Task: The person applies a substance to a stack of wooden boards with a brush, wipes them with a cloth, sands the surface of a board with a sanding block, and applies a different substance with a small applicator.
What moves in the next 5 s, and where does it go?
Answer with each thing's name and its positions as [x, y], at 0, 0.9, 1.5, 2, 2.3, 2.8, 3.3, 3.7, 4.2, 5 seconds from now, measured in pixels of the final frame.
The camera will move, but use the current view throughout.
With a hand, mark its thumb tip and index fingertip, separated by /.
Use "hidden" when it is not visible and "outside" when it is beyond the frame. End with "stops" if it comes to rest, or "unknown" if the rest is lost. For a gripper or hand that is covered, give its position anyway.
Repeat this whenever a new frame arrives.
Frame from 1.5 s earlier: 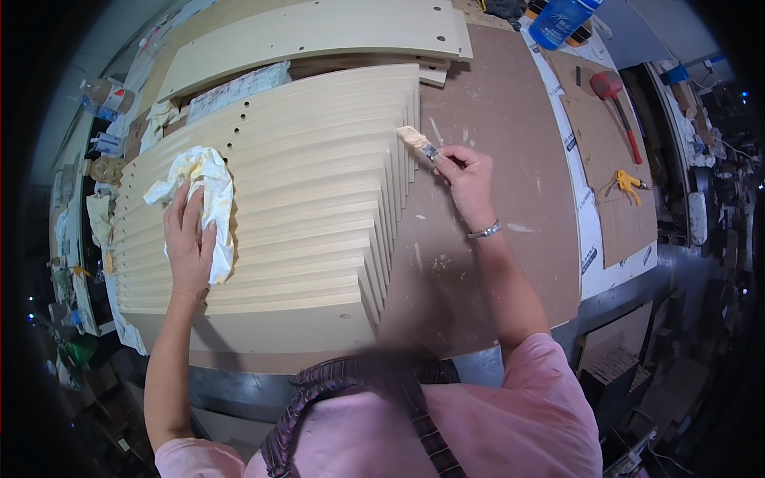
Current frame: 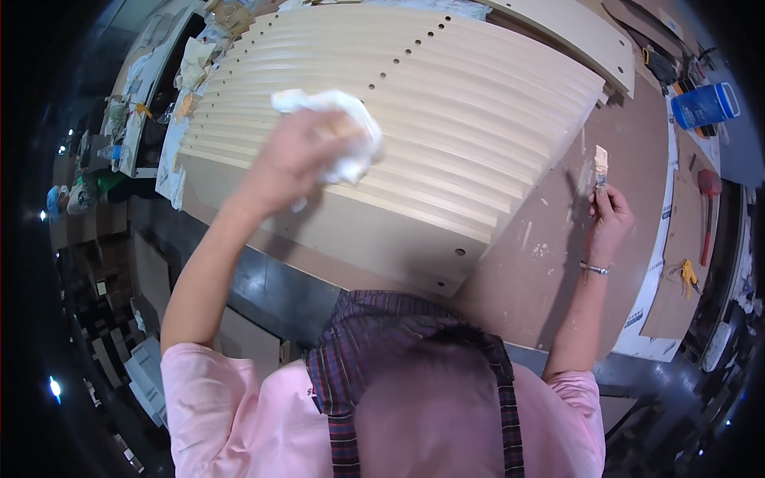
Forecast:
small paint brush: [601, 172] [569, 169] [571, 158] [583, 220] [582, 245] [588, 253] [499, 240] [266, 172] [172, 145] [174, 138]
stained white wiping cloth: [337, 134] [296, 118] [296, 117] [511, 144] [522, 110] [507, 131] [480, 126] [480, 126] [480, 126] [514, 119]
left hand: [304, 142]/[330, 117] [310, 148]/[330, 134] [304, 148]/[326, 130] [549, 132]/[566, 126] [547, 99]/[566, 88] [519, 127]/[539, 117] [466, 276]/[469, 255] [260, 204]/[269, 203] [174, 157]/[178, 161] [168, 123]/[170, 116]
right hand: [601, 188]/[598, 182] [576, 184]/[572, 183] [579, 176]/[576, 171] [586, 235]/[585, 233] [584, 262]/[582, 257] [585, 267]/[582, 260] [480, 261]/[469, 249] [397, 250]/[414, 219] [316, 235]/[319, 221] [518, 144]/[538, 133]

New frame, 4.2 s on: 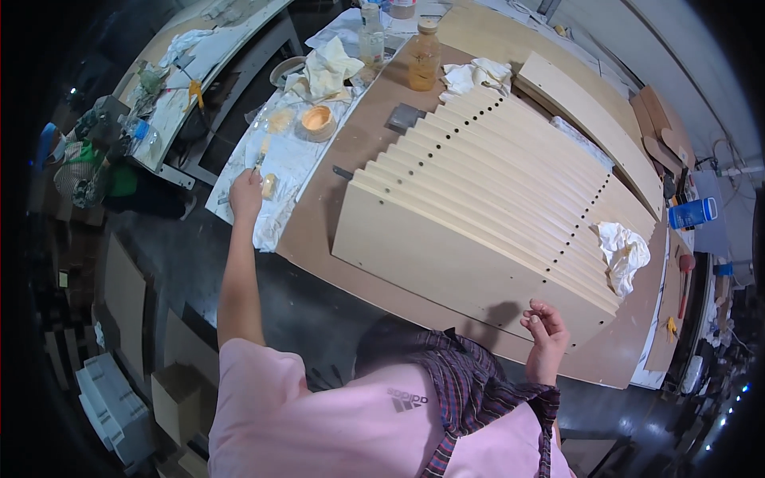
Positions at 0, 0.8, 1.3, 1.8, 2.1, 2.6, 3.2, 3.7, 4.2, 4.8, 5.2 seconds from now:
small paint brush: [261, 157] [267, 148] [271, 143] [271, 143] [271, 143] [271, 143] [271, 143] [271, 143] [271, 143] hidden hidden
stained white wiping cloth: [623, 253] [625, 247] [490, 261] [417, 261] [402, 261] [376, 251] [554, 269] [460, 201] [611, 277] [560, 282] [563, 278]
left hand: [256, 172]/[258, 179] [312, 130]/[313, 121] [498, 281]/[514, 265] [415, 254]/[416, 242] [403, 252]/[401, 246] [383, 240]/[380, 238] [513, 269]/[529, 239] [460, 208]/[481, 175] [604, 273]/[609, 269] [549, 283]/[572, 272] [552, 299]/[571, 301]
right hand: [535, 315]/[536, 304] [621, 261]/[630, 255] [559, 265]/[563, 252] [551, 257]/[557, 246] [549, 260]/[556, 247] [549, 261]/[556, 248] [563, 270]/[571, 250] [566, 281]/[565, 267] [603, 321]/[602, 314] [594, 322]/[600, 313] [596, 320]/[597, 311]

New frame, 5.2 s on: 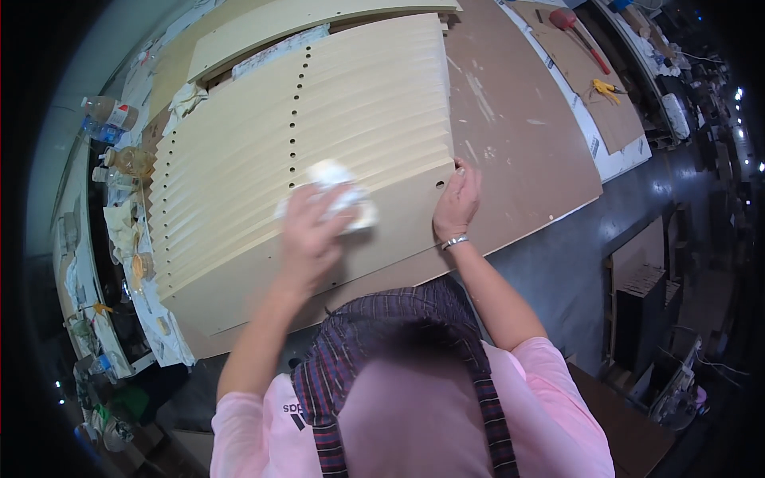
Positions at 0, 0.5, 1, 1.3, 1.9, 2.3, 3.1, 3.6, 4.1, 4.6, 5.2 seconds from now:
stained white wiping cloth: [332, 197] [426, 184] [496, 147] [410, 83] [455, 64] [451, 29] [440, 30] [430, 28] [350, 118] [204, 153] [141, 181]
left hand: [339, 229]/[358, 211] [399, 202]/[431, 178] [369, 207]/[371, 164] [371, 208]/[366, 175] [373, 209]/[366, 181] [372, 210]/[366, 181] [374, 214]/[368, 181] [377, 212]/[370, 180] [357, 137]/[346, 93] [187, 158]/[192, 141] [137, 192]/[138, 174]
right hand: [459, 174]/[457, 161] [457, 172]/[457, 156] [502, 127]/[498, 118] [415, 79]/[420, 61] [458, 54]/[461, 44] [443, 28]/[440, 19] [442, 21]/[444, 15] [419, 27]/[410, 23] [366, 130]/[357, 91] [371, 160]/[373, 120] [379, 155]/[378, 122]

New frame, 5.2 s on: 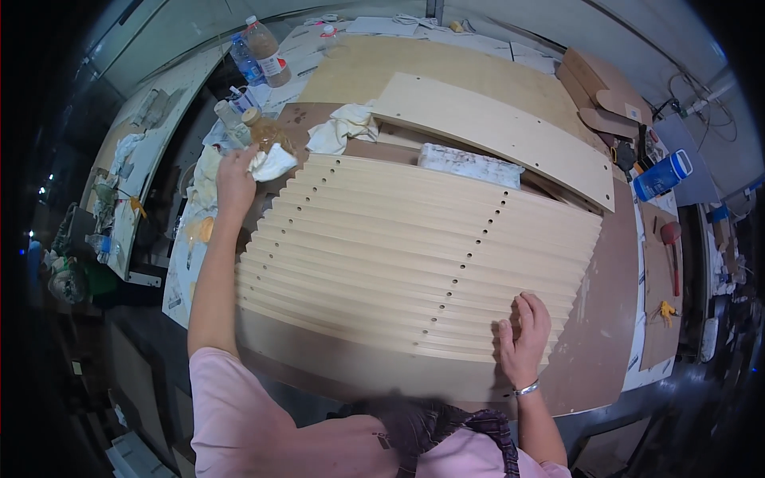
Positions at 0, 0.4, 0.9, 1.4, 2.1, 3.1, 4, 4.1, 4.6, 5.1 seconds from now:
stained white wiping cloth: [270, 164] [289, 153] [296, 167] [273, 198] [424, 292] [279, 308] [426, 314] [421, 341] [204, 276] hidden
left hand: [260, 171]/[272, 153] [290, 164]/[305, 155] [294, 155]/[301, 136] [268, 202]/[278, 186] [412, 329]/[434, 322] [286, 337]/[291, 331] [420, 350]/[440, 342] [389, 347]/[409, 339] [183, 270]/[186, 260] [271, 175]/[282, 178]
right hand: [504, 324]/[520, 299] [506, 323]/[521, 298] [509, 319]/[524, 299] [507, 313]/[522, 295] [511, 308]/[522, 293] [519, 300]/[525, 285] [507, 306]/[517, 293] [523, 308]/[533, 294] [600, 299]/[594, 298] [607, 231]/[598, 230]

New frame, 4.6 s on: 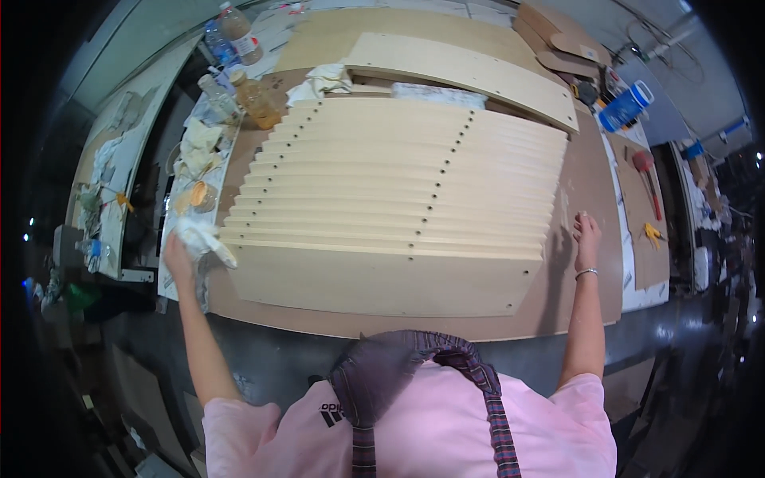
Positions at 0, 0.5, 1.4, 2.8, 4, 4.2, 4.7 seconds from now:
stained white wiping cloth: [201, 243] hidden hidden hidden [220, 238] stops
stack of curved wooden boards: [394, 203] [399, 203] [409, 232] [418, 243] [402, 267] [384, 269] [393, 263]
left hand: [181, 234]/[183, 225] [264, 124]/[273, 128] [275, 146]/[266, 153] [379, 172]/[357, 169] [211, 213]/[218, 205] [192, 268]/[217, 257] [213, 274]/[242, 248]
right hand: [584, 214]/[579, 214] [580, 152]/[572, 155] [580, 176]/[566, 175] [465, 341]/[470, 332] [593, 272]/[582, 255] [607, 223]/[589, 203] [609, 221]/[588, 202]

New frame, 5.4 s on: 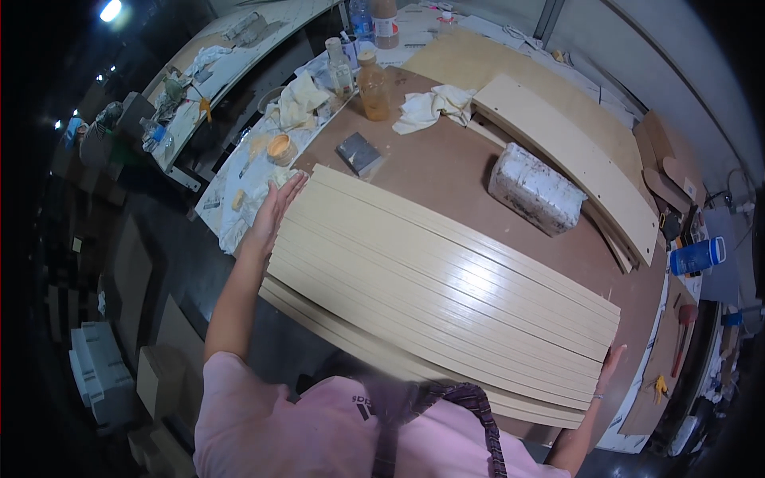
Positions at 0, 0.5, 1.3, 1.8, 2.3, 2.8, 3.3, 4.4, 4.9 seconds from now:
stack of curved wooden boards: [436, 299] [451, 301] [399, 289] [399, 277] [372, 281] [370, 291] [362, 282] [479, 351] [478, 336]
left hand: [276, 179]/[309, 174] [301, 178]/[326, 176] [209, 325]/[227, 311] [214, 336]/[232, 322] [210, 328]/[229, 315] [240, 285]/[255, 301] [268, 279]/[288, 285] [400, 412]/[407, 403] [407, 146]/[422, 156]
right hand: [623, 346]/[607, 323] [619, 339]/[607, 315] [516, 182]/[502, 172] [543, 169]/[512, 163] [474, 341]/[463, 347] [355, 381]/[343, 375] [343, 375]/[324, 356] [498, 442]/[493, 431] outside/[490, 477]

